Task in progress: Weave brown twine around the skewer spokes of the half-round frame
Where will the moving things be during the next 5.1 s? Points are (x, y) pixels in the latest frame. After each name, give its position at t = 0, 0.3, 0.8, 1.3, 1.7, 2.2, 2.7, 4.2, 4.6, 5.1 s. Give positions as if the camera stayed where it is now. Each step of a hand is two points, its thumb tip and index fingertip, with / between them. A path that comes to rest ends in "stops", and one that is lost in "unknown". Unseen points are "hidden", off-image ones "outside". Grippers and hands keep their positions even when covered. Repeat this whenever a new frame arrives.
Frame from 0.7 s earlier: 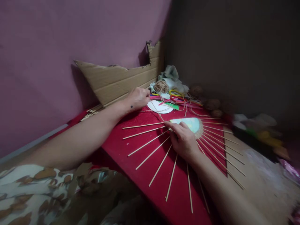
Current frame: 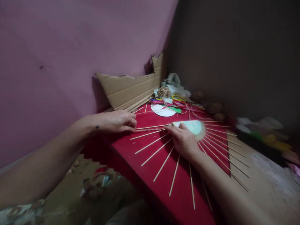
brown twine strand: (149, 130) (147, 130) (144, 127) (162, 111) (185, 107) (192, 84) (178, 115) (190, 120) (185, 133) (158, 132)
left hand: (135, 130)/(130, 134) (131, 130)/(127, 135) (128, 126)/(128, 126) (157, 99)/(158, 104) (182, 101)/(186, 103) (201, 70)/(196, 74) (170, 111)/(172, 112) (168, 124)/(167, 126) (168, 126)/(168, 129) (162, 129)/(168, 128)
right hand: (173, 132)/(164, 127) (166, 127)/(161, 125) (166, 126)/(163, 127) (176, 121)/(175, 119) (175, 123)/(170, 117) (172, 122)/(173, 123) (177, 124)/(175, 126) (192, 119)/(187, 118) (187, 132)/(189, 139) (160, 134)/(155, 134)

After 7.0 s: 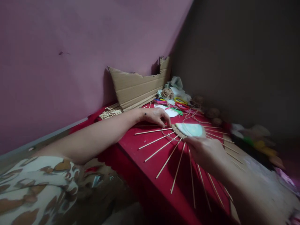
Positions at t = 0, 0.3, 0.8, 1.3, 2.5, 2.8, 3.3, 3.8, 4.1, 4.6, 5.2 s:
brown twine strand: (170, 137) (197, 143) (197, 146) (201, 142) (201, 146) (192, 151) (175, 151) (160, 148) (176, 150) (176, 151) (173, 150)
left hand: (163, 127)/(169, 128) (164, 127)/(170, 128) (167, 125)/(167, 125) (166, 125)/(169, 127) (175, 131)/(178, 131) (178, 134)/(177, 135) (177, 136)/(176, 136) (176, 136)/(175, 136) stops
right hand: (192, 144)/(183, 142) (211, 150)/(204, 148) (205, 152)/(206, 160) (209, 152)/(210, 159) (206, 150)/(201, 155) (200, 156)/(193, 159) (179, 161)/(173, 163) (159, 157)/(152, 158) (149, 162)/(148, 163) (150, 168)/(149, 173) (152, 181)/(156, 178)

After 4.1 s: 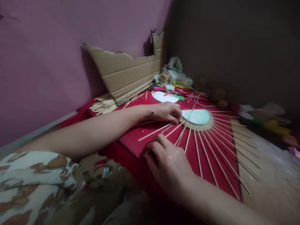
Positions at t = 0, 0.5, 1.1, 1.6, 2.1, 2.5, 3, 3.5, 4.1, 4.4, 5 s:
brown twine strand: (178, 137) (178, 138) (174, 137) (179, 137) (173, 138) (208, 129) (208, 133) (207, 132) (207, 133) (208, 134) (206, 145)
left hand: (176, 123)/(176, 123) (176, 124)/(175, 124) (176, 124)/(176, 125) (176, 124)/(176, 124) (175, 124)/(174, 124) (177, 123)/(180, 123) (178, 118)/(178, 115) (182, 115)/(182, 116) (190, 125)/(189, 126) (190, 121)/(190, 121) (190, 125)/(189, 124)
right hand: (149, 152)/(147, 153) (149, 159)/(149, 164) (152, 172)/(156, 168) (155, 174)/(155, 164) (195, 146)/(190, 146) (227, 142)/(223, 144) (218, 137)/(214, 140) (216, 137)/(213, 139) (216, 137)/(211, 137) (217, 137)/(212, 137) (214, 150)/(208, 150)

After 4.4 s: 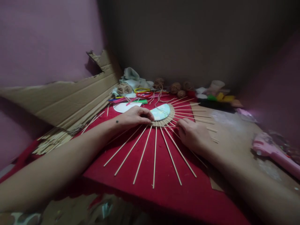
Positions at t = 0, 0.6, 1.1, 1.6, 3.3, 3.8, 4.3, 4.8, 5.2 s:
brown twine strand: (173, 127) (163, 140) (145, 158) (147, 159) (183, 119) (160, 122) (165, 106) (193, 122) (193, 122)
left hand: (152, 123)/(153, 122) (154, 125)/(153, 125) (154, 126)/(153, 125) (154, 126)/(153, 125) (153, 125)/(153, 124) (154, 125)/(152, 125) (151, 120)/(150, 113) (147, 120)/(155, 107) (144, 111)/(155, 99)
right hand: (179, 127)/(178, 128) (173, 141)/(168, 144) (154, 186)/(153, 192) (150, 202)/(156, 205) (203, 115)/(198, 116) (167, 124)/(167, 126) (168, 122)/(167, 123) (166, 122)/(165, 124) (161, 120)/(161, 120)

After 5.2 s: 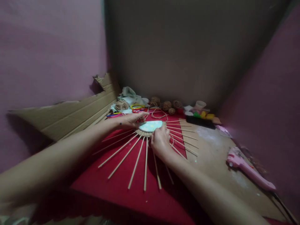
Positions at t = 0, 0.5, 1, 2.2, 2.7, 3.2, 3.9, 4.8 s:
half-round frame with skewer spokes: (151, 131) (151, 128) (152, 136) (152, 136) (153, 137) (153, 136) stops
brown twine strand: (172, 141) (172, 141) (172, 141) (172, 130) (174, 141) (174, 141) (181, 112) (192, 117)
left hand: (140, 127)/(150, 116) (146, 131)/(150, 117) (146, 136)/(151, 125) (148, 140)/(151, 127) (148, 140)/(151, 126) (148, 140)/(151, 126) (147, 141)/(151, 128) (148, 139)/(152, 127)
right hand: (155, 136)/(155, 135) (151, 139)/(150, 135) (158, 140)/(157, 141) (186, 132)/(178, 132) unknown

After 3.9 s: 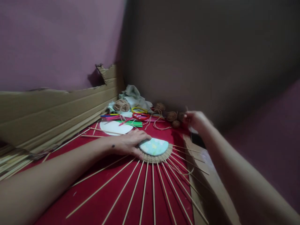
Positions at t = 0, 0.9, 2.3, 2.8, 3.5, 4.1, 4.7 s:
brown twine strand: (190, 131) (201, 141) (134, 217) (141, 204) (157, 192) (161, 194) (158, 188)
left hand: (144, 161)/(151, 142) (147, 159)/(152, 142) (144, 161)/(153, 141) (144, 161)/(152, 142) (153, 162)/(155, 153) (157, 183)/(155, 182) (156, 182)/(149, 181)
right hand: (183, 111)/(186, 115) (213, 115)/(213, 113) (145, 216)/(141, 211) (150, 196)/(148, 201) (159, 187)/(161, 192) (158, 188)/(161, 191) (159, 179)/(158, 181)

